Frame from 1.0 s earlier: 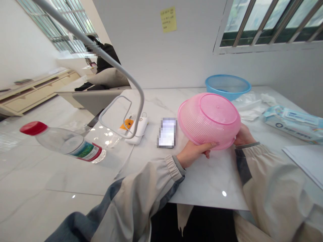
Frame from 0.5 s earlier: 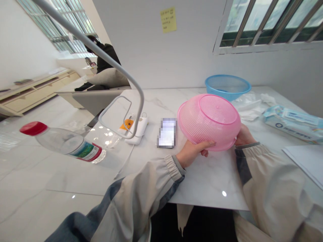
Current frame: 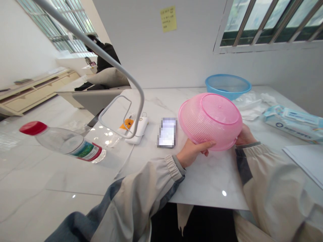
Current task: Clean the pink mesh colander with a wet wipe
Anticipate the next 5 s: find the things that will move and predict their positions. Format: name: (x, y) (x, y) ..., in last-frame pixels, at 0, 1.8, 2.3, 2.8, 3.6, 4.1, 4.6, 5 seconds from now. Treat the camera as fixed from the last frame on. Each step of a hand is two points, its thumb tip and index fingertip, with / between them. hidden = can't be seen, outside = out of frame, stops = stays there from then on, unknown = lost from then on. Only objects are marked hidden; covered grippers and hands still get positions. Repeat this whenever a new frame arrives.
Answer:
pink mesh colander: (210, 121) (210, 121) (210, 121) (210, 121) (210, 120) (211, 119) (218, 113) (217, 113)
left hand: (219, 144)/(212, 143) (222, 146)/(219, 147) (217, 140)/(220, 144) (212, 136)/(218, 144) (194, 127)/(218, 144) (197, 127)/(219, 144) (219, 143)/(219, 141) (223, 148)/(219, 152)
right hand: (227, 119)/(228, 118) (228, 118)/(230, 117) (227, 119)/(229, 117) (227, 119)/(230, 117) (227, 119)/(230, 118) (229, 119)/(231, 118) (233, 119)/(237, 117) (233, 116)/(234, 113)

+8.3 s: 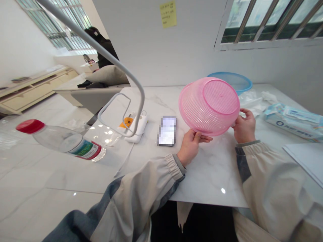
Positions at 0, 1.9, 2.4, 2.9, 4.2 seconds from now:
left hand: (203, 127)/(204, 133) (203, 127)/(204, 134) (204, 128)/(207, 133) (207, 131)/(210, 135) (217, 140)/(220, 139)
right hand: (232, 114)/(239, 110) (239, 107)/(242, 106) (241, 107)/(238, 102) unknown

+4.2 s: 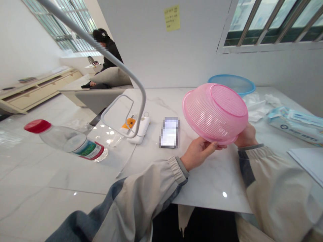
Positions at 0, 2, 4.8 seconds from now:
pink mesh colander: (216, 114) (222, 111) (225, 118)
left hand: (221, 143)/(224, 142) (212, 135)/(209, 130) (216, 142)/(212, 136)

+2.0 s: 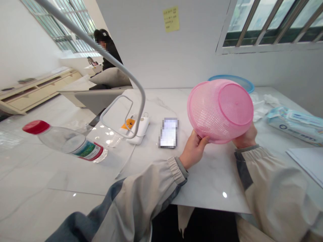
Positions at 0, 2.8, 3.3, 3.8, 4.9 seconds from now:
pink mesh colander: (221, 111) (223, 118) (223, 117) stops
left hand: (211, 136)/(208, 130) (215, 142)/(211, 136) (213, 141)/(209, 136) (212, 139)/(207, 136) (215, 140)/(211, 135)

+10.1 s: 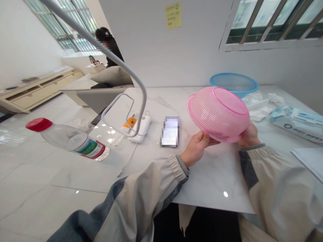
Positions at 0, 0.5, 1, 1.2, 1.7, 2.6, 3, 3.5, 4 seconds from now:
pink mesh colander: (219, 114) (221, 115) (222, 116) (224, 114) (225, 113) (218, 118) (229, 112) stops
left hand: (210, 131)/(219, 134) (199, 125)/(209, 132) (229, 150)/(228, 144) (225, 145)/(226, 145) (212, 133)/(215, 140) (193, 122)/(195, 136) (227, 146)/(228, 144) (221, 141)/(222, 143) (207, 129)/(209, 137)

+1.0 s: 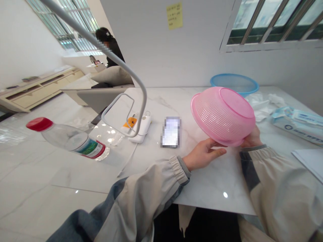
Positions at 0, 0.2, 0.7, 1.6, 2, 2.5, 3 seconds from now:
pink mesh colander: (223, 116) (225, 115) (226, 113) (219, 119) (230, 113) stops
left hand: (230, 151)/(229, 144) (226, 146)/(227, 145) (214, 133)/(216, 140) (194, 122)/(196, 136) (228, 147)/(229, 145) (222, 141)/(222, 144) (208, 129)/(209, 138)

